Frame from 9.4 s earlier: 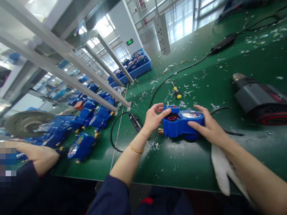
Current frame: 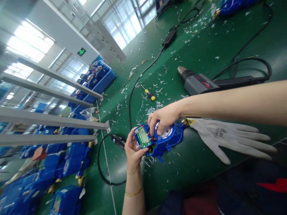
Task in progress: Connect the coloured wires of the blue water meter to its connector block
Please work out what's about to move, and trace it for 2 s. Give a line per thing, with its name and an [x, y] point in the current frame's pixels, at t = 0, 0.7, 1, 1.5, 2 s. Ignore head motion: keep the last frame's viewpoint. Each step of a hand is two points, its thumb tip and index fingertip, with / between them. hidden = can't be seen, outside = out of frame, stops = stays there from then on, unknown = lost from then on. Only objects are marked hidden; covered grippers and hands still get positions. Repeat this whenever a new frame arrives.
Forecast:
blue water meter: [166, 137] [162, 146] stops
left hand: [148, 148]/[135, 128] [141, 141]/[137, 128] [140, 138]/[137, 129] [141, 137]/[137, 127] [146, 143]/[136, 130]
right hand: [159, 135]/[151, 136] [151, 139]/[151, 132] [151, 132]/[150, 134] [150, 131]/[150, 130] [153, 130]/[155, 131]

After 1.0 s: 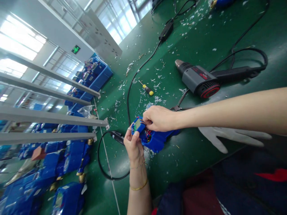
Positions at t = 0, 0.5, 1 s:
left hand: [138, 132]/[135, 123] [139, 131]/[135, 122] [145, 136]/[134, 124]

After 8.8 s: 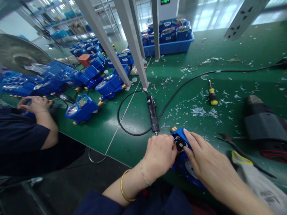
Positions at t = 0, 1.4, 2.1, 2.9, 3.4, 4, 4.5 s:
left hand: [172, 144]/[169, 149] [163, 145]/[156, 155] [174, 143]/[174, 144] [174, 140]/[174, 144] [175, 142]/[175, 144] [175, 142]/[176, 142] [185, 147]/[176, 147]

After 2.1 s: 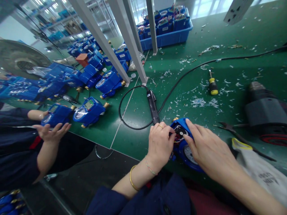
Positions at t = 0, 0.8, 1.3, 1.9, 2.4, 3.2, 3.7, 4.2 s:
blue water meter: [186, 146] [189, 146] [189, 148] [193, 150] [190, 151] [209, 139] [210, 139] [207, 147]
left hand: [174, 134]/[174, 134] [174, 130]/[173, 134] [174, 132]/[174, 134] [175, 132]/[176, 132] [184, 135]/[176, 137] [167, 115]/[171, 112] [175, 136]/[174, 137] [182, 157]/[181, 152]
right hand: [184, 136]/[185, 121] [185, 136]/[185, 121] [185, 136]/[187, 120] [185, 136]/[185, 121] [186, 135]/[186, 120] [196, 124]/[186, 115] [196, 125]/[186, 116] [193, 131]/[187, 116]

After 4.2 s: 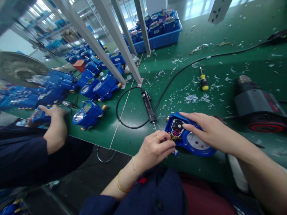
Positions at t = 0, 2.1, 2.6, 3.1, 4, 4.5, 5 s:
blue water meter: [190, 136] hidden hidden [179, 151] stops
left hand: [175, 150]/[173, 146] [151, 138]/[148, 143] [140, 147]/[142, 150] [161, 173]/[150, 133] [166, 160]/[168, 151] [159, 155]/[162, 153] [161, 147]/[162, 147]

